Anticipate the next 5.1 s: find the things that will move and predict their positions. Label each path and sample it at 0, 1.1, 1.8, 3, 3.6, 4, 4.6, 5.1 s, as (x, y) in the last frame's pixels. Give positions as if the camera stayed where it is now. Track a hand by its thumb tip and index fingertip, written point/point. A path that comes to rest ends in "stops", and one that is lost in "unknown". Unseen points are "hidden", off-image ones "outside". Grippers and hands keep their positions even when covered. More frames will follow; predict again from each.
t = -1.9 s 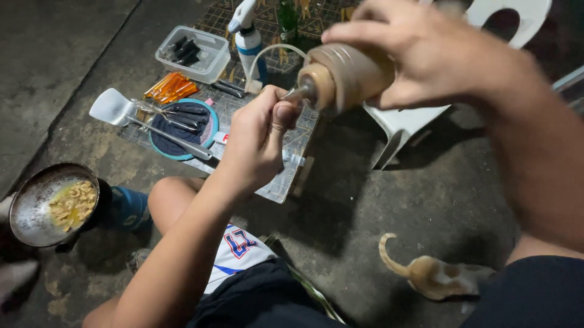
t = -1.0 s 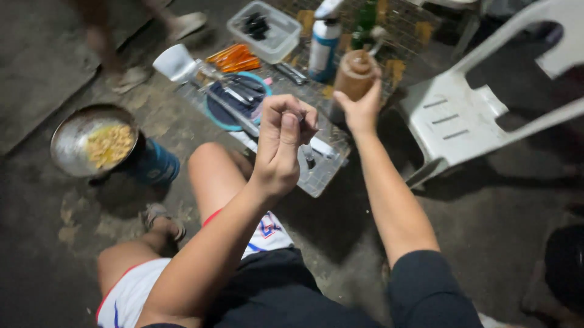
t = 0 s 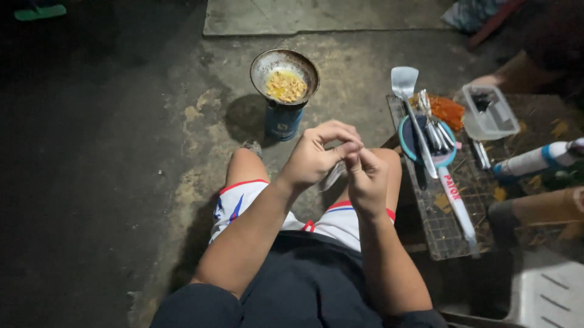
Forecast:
thin plastic tube of dark sauce: (334, 175) (319, 190) (318, 196) (319, 205) (316, 204) (319, 198) (305, 199) (316, 200)
left hand: (358, 145)/(361, 143) (349, 140)/(349, 141) (350, 143)/(348, 147) (356, 175)/(355, 178) (358, 175)/(360, 175) (348, 165)/(347, 168) (316, 136)/(319, 146) (320, 132)/(324, 140)
right hand: (351, 152)/(339, 155) (325, 168)/(324, 169) (317, 185)/(318, 189) (325, 185)/(325, 197) (348, 185)/(331, 164) (338, 172)/(333, 190) (307, 184)/(301, 195) (317, 197)/(309, 201)

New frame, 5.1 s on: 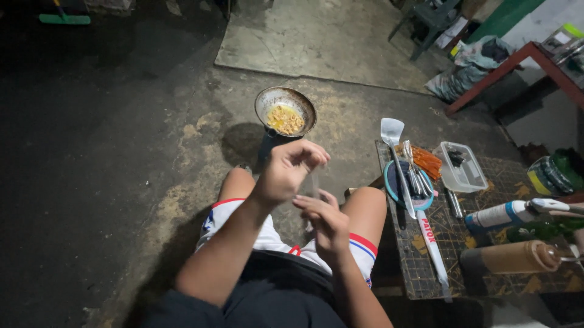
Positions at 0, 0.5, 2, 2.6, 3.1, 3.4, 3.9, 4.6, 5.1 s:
thin plastic tube of dark sauce: (310, 214) (340, 215) (326, 203) (321, 201) (311, 199) (303, 193) stops
left hand: (322, 152)/(324, 161) (337, 205)/(339, 221) (324, 192)/(325, 205) (319, 189)/(324, 209) (314, 192)/(314, 208) (313, 198)/(296, 196) (312, 200)/(307, 188) (299, 202)/(301, 189) (296, 199)/(301, 190)
right hand: (311, 212)/(303, 217) (379, 187)/(362, 196) (350, 179)/(337, 187) (345, 177)/(331, 185) (328, 180)/(317, 190) (318, 181)/(309, 193) (308, 182)/(299, 193) (304, 184)/(305, 195) (306, 184)/(307, 195)

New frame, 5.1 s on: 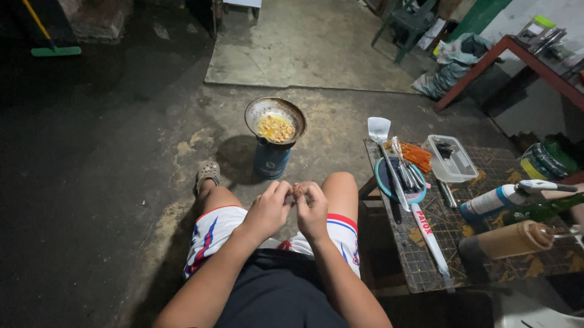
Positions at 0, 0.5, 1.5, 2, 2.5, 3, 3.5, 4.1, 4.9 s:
thin plastic tube of dark sauce: (291, 199) (296, 191) (293, 191) (292, 190) (282, 192) (282, 197) (280, 199) (279, 200) (276, 202)
left hand: (287, 205)/(290, 196) (289, 196)/(295, 190) (289, 188)/(293, 197) (290, 191)/(290, 203) (280, 198)/(278, 205) (279, 213)/(279, 204) (277, 211)/(278, 203) (274, 215)/(278, 204) (289, 207)/(287, 203)
right hand: (295, 188)/(297, 200) (298, 187)/(300, 198) (291, 194)/(294, 205) (293, 199)/(291, 184) (287, 201)/(283, 197) (288, 203)/(284, 204) (286, 205)/(285, 205) (284, 206)/(285, 207) (300, 192)/(303, 194)

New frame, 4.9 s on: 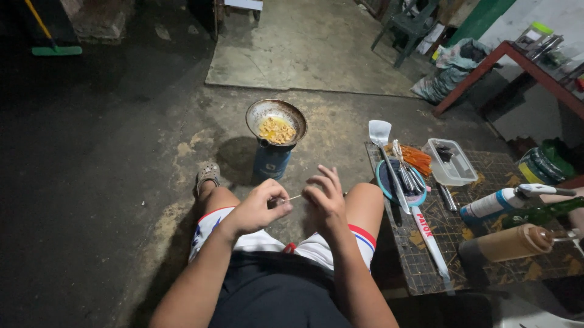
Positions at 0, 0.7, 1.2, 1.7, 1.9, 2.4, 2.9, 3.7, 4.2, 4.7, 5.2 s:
thin plastic tube of dark sauce: (278, 202) (287, 196) (300, 198) (297, 189) (299, 189) hidden hidden (285, 221) (293, 216) (301, 210) (291, 231)
left hand: (291, 207)/(289, 204) (292, 196)/(296, 189) (298, 203)/(297, 203) (294, 189)/(295, 198) (298, 190)/(298, 195) (288, 206)/(291, 205) (297, 200)/(302, 198) (295, 194)/(297, 199) (293, 195)/(294, 203) (300, 203)/(303, 206) (306, 204)/(311, 206)
right hand: (303, 192)/(306, 195) (302, 195)/(303, 198) (306, 191)/(304, 200) (295, 202)/(296, 182) (300, 196)/(299, 179) (301, 208)/(288, 180) (305, 203)/(295, 179) (297, 212)/(302, 203) (313, 193)/(327, 207) (326, 182)/(321, 195) (341, 173)/(336, 183)

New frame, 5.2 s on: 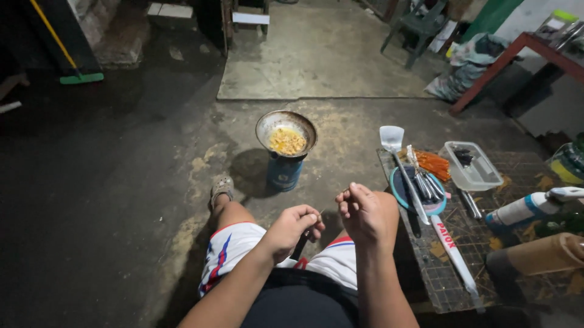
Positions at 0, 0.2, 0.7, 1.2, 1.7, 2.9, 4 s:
thin plastic tube of dark sauce: (301, 244) (308, 242) (308, 241) (307, 232) (338, 203) hidden hidden
left hand: (316, 216)/(321, 218) (320, 220)/(327, 222) (318, 222)/(323, 219) (318, 228)/(319, 218) (297, 202)/(295, 200) (276, 197)/(275, 187) (472, 276)/(474, 276)
right hand: (350, 183)/(345, 194) (353, 182)/(347, 193) (340, 200)/(333, 202) (312, 216)/(311, 216) (355, 192)/(352, 198) (462, 185)/(465, 185) outside/(505, 327)

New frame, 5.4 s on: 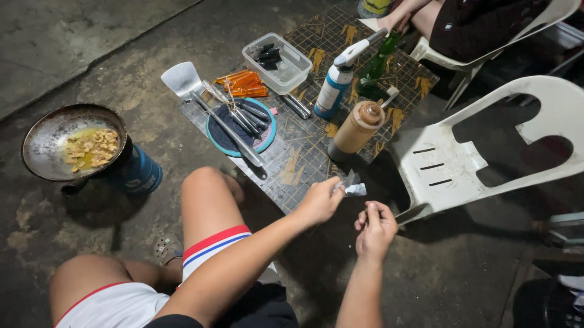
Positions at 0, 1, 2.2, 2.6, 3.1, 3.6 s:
long white PATOK pack of plastic sleeves: (347, 189) (307, 172) (301, 174) stops
empty clear plastic sleeve: hidden hidden (314, 212) (277, 216) (190, 236) outside
left hand: (343, 189)/(340, 195) (339, 193)/(339, 191) (314, 188)/(317, 187) (264, 184)/(264, 186) (145, 188)/(150, 190) outside
right hand: (371, 202)/(366, 202) (455, 259)/(440, 270) (319, 226)/(314, 231) (296, 228)/(289, 241) (219, 256)/(220, 266) outside

